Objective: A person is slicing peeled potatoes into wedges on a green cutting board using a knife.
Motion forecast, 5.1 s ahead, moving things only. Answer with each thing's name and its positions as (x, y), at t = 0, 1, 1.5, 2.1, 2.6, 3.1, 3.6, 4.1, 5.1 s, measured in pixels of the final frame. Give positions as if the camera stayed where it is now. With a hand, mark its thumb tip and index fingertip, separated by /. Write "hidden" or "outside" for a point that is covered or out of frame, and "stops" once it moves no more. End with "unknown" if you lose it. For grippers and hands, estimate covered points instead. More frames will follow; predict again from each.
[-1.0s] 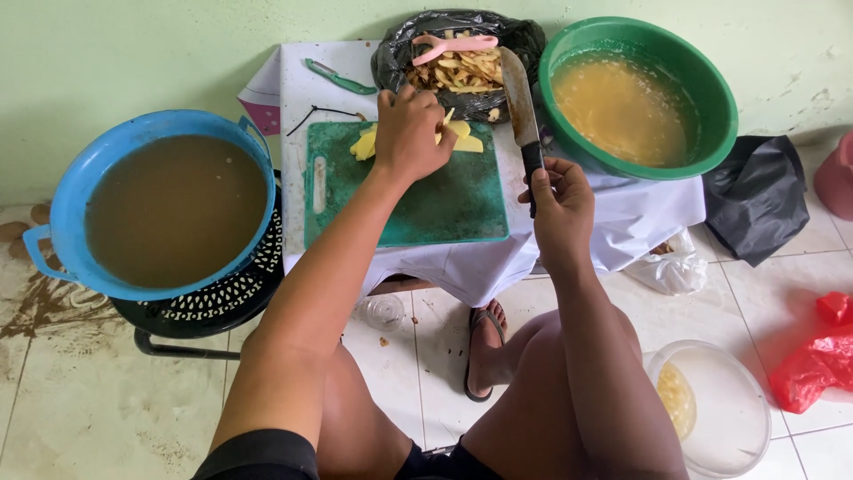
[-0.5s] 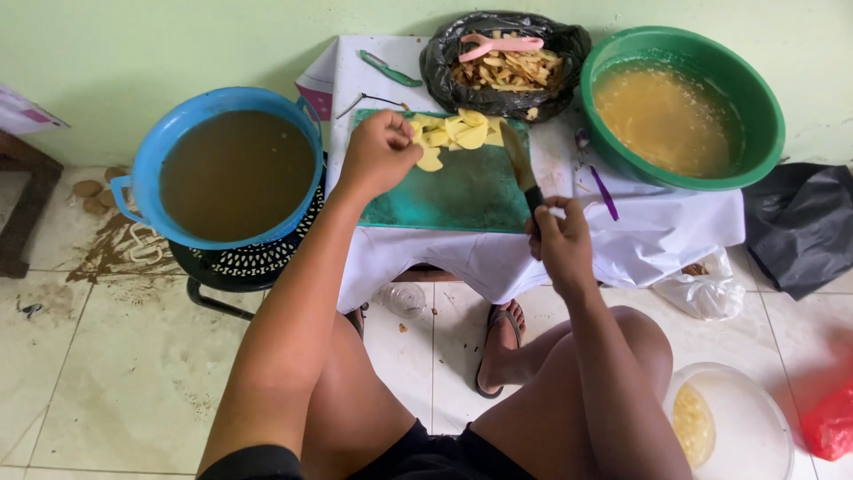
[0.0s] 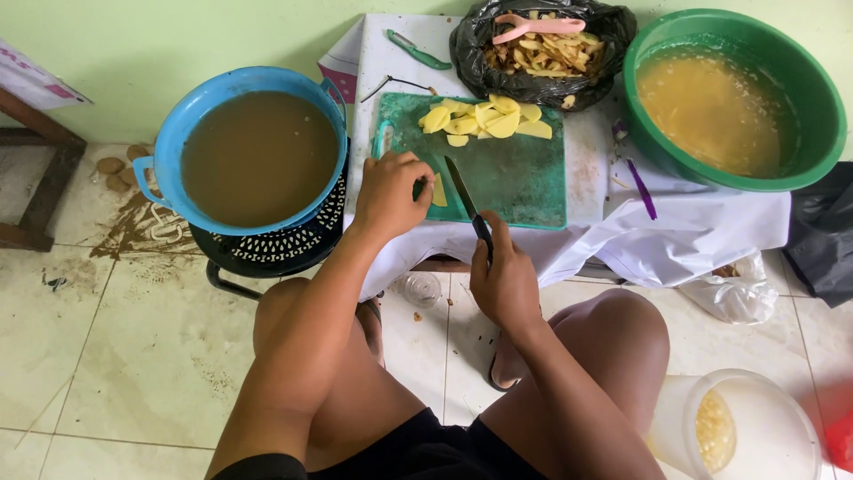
black-handled kitchen knife: (469, 207) (448, 203) (447, 195) (448, 204) (447, 204) (444, 200) (471, 189) (440, 198) (446, 195)
left hand: (426, 186)/(432, 184) (437, 206)/(438, 189) (438, 205)/(438, 191) (436, 205)/(435, 194) (437, 204)/(435, 194) (433, 202)/(433, 192) (428, 194)/(429, 195) (431, 199)/(426, 197) (425, 193)/(426, 196)
right hand: (484, 247)/(483, 217) (461, 257)/(456, 219) (460, 249)/(455, 211) (463, 259)/(458, 220) (455, 259)/(452, 219) (454, 255)/(447, 214) (481, 237)/(477, 208) (452, 248)/(447, 215) (456, 245)/(453, 210)

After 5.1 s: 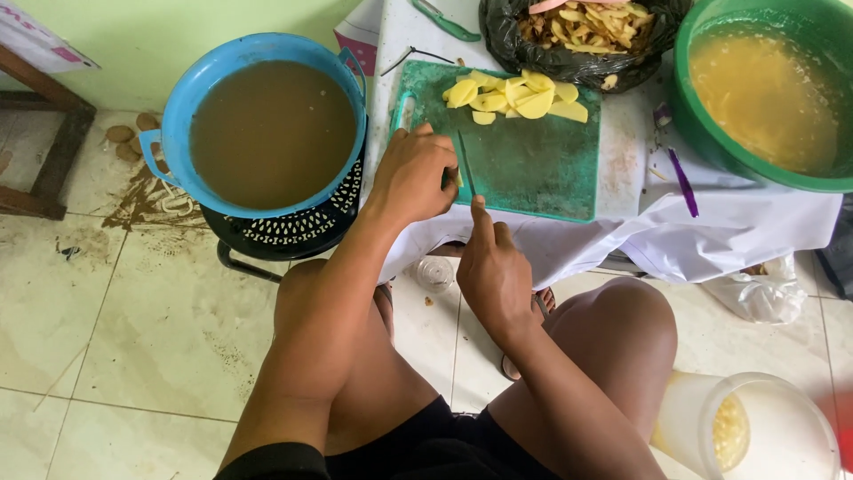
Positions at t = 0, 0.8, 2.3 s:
black-handled kitchen knife: (472, 184) (461, 177) (460, 172)

